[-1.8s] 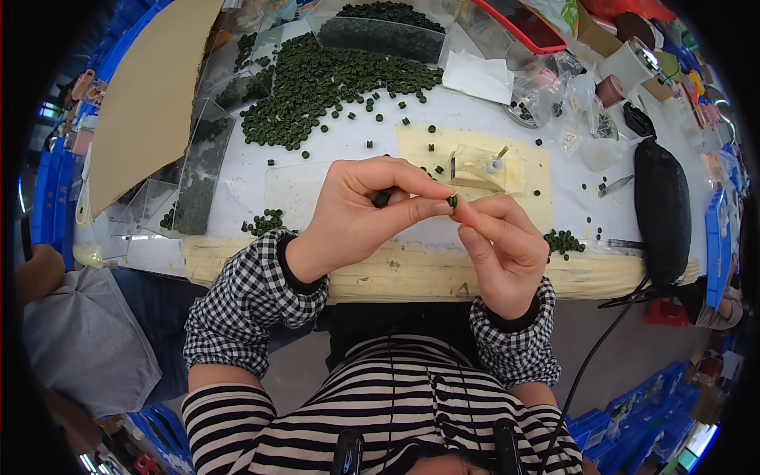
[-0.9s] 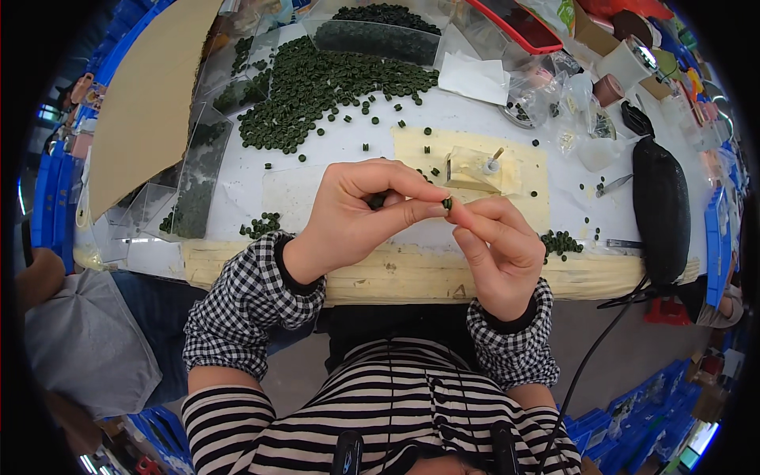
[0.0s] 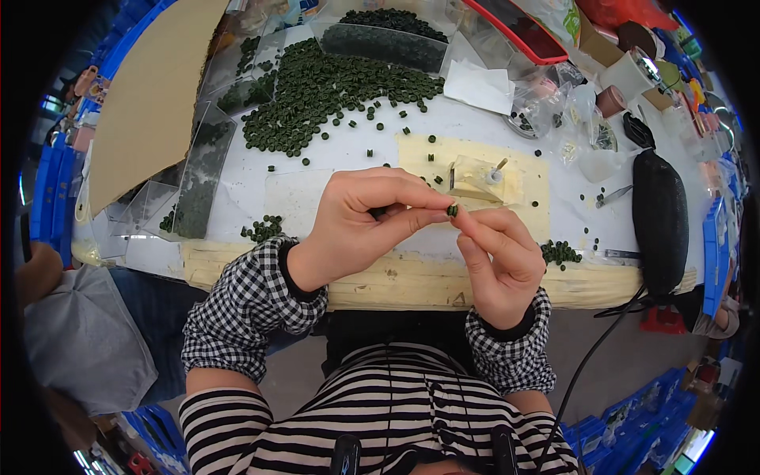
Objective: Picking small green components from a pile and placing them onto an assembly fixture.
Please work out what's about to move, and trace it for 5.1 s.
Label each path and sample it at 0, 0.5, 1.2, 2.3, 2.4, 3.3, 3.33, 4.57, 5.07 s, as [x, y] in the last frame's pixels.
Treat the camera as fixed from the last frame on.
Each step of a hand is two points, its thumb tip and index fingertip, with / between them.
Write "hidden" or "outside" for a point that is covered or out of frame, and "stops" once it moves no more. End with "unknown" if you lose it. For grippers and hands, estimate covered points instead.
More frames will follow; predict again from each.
small green spool-shaped component: [452, 210] [449, 214] [403, 210] hidden hidden hidden hidden hidden hidden
needle applicator with thin handle: [500, 166] [500, 166] [500, 166] [500, 166] [500, 166] [500, 166] [500, 166] [500, 166] [547, 188]
handful of small green components: [378, 213] [376, 195] [375, 174] hidden hidden [405, 200] [405, 201] [398, 197] [394, 198]
left hand: [430, 218]/[442, 204] [428, 217]/[443, 208] [406, 184]/[416, 175] [432, 195]/[453, 190] [431, 197]/[453, 191] [438, 209]/[456, 192] [439, 209]/[456, 191] [437, 206]/[448, 197] [431, 207]/[446, 194]
right hand: [456, 240]/[456, 211] [454, 242]/[452, 213] [473, 226]/[474, 200] [474, 225]/[478, 199] [469, 227]/[473, 203] [460, 228]/[463, 205] [461, 227]/[465, 205] [522, 166]/[526, 151] [561, 187]/[569, 185]

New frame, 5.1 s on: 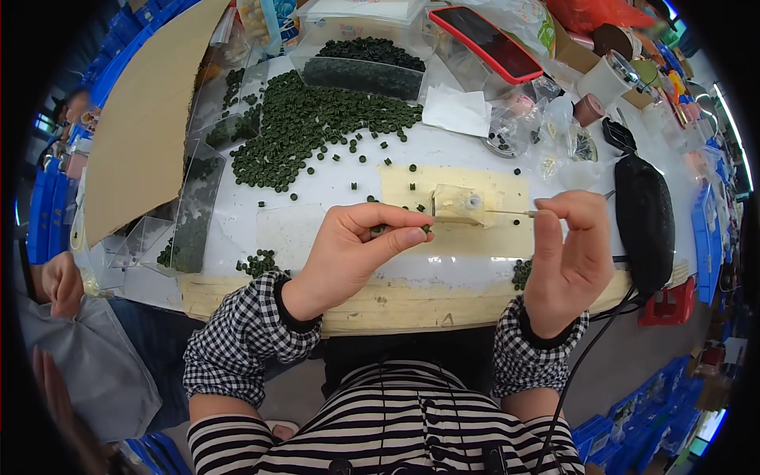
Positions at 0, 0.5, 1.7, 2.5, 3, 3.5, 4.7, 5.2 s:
needle applicator with thin handle: [520, 213] [461, 224] [479, 193] stops
handful of small green components: [378, 229] [377, 234] [380, 236] [381, 233] [377, 228] [378, 228] [373, 241] [367, 245]
right hand: [536, 208]/[543, 206] [480, 209]/[474, 209] [570, 226]/[575, 221] [550, 240]/[553, 242] [447, 242]/[453, 233] [447, 237]/[452, 226] [442, 248]/[444, 234] [436, 259]/[434, 237]

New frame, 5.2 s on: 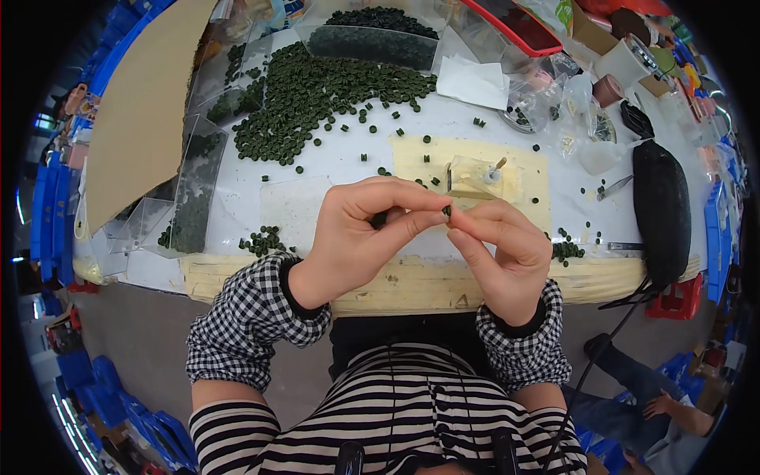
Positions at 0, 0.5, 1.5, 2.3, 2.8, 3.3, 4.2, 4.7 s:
small green spool-shaped component: [446, 211] [447, 206] [447, 211] [446, 210] [450, 210] [451, 211] [441, 206] [402, 208]
handful of small green components: [379, 220] [376, 219] [376, 220] [380, 218] [378, 216] [377, 217] [371, 206] [345, 196]
left hand: [426, 219]/[437, 202] [426, 218]/[438, 203] [426, 220]/[440, 205] [428, 225]/[438, 206] [429, 223]/[437, 204] [429, 224]/[440, 204] [424, 215]/[430, 202] [372, 147]/[390, 137]

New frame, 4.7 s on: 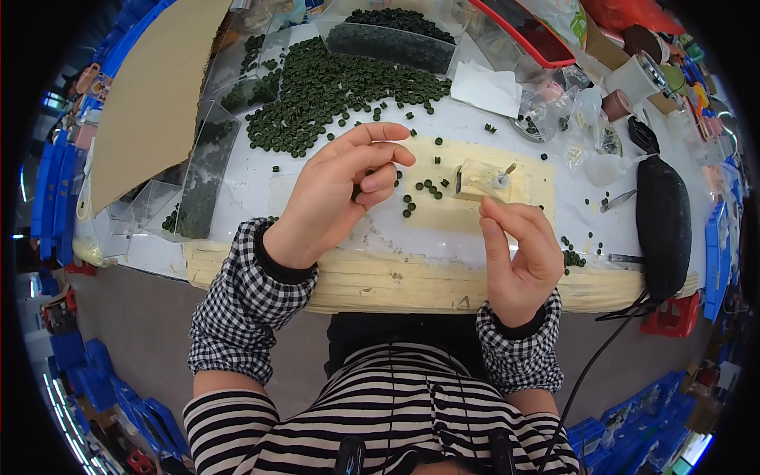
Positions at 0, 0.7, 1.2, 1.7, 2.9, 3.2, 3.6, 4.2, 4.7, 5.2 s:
small green spool-shaped component: [493, 129] [493, 129] [562, 128] [458, 213] [457, 210] [456, 209] [459, 208] [459, 210] [460, 214] [462, 216]
handful of small green components: [356, 191] [364, 196] [373, 204] [402, 204] hidden hidden hidden [386, 206] hidden hidden
left hand: [386, 144]/[404, 136] [385, 153]/[404, 141] [407, 166]/[430, 165] [445, 212]/[456, 213] [446, 204]/[455, 212] [443, 203]/[454, 210] [446, 212]/[451, 210] [441, 221]/[443, 208] stops
right hand: [486, 221]/[489, 201] [512, 133]/[513, 122] [563, 136]/[563, 123] [468, 222]/[459, 196] unknown

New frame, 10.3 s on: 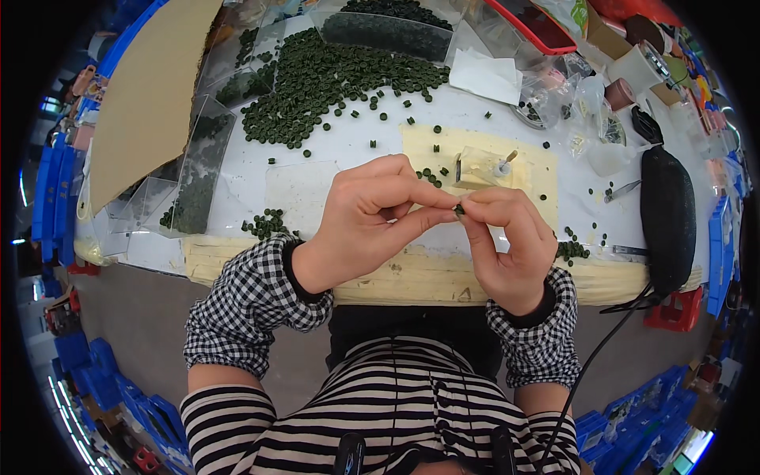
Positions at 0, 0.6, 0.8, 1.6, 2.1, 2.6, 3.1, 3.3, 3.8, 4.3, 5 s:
needle applicator with thin handle: [509, 159] [509, 159] [509, 159] [509, 159] [509, 159] [509, 159] [510, 157] [543, 166] [490, 190] [496, 187] [513, 162]
left hand: [439, 219]/[450, 199] [442, 222]/[450, 203] [443, 217]/[453, 197] [445, 240]/[466, 202] [448, 236]/[464, 193] [440, 208]/[452, 186] [440, 211]/[450, 191] [440, 211]/[449, 192] [440, 213]/[450, 194] [438, 212]/[451, 193] [437, 206]/[449, 183]
right hand: [465, 212]/[473, 208] [464, 213]/[476, 208] [467, 213]/[476, 200] [463, 221]/[472, 216] [468, 218]/[475, 206] [476, 210]/[475, 180] [520, 162]/[528, 154] [555, 170]/[560, 166] [509, 178]/[508, 177] [519, 175]/[516, 174] [521, 179]/[535, 164]

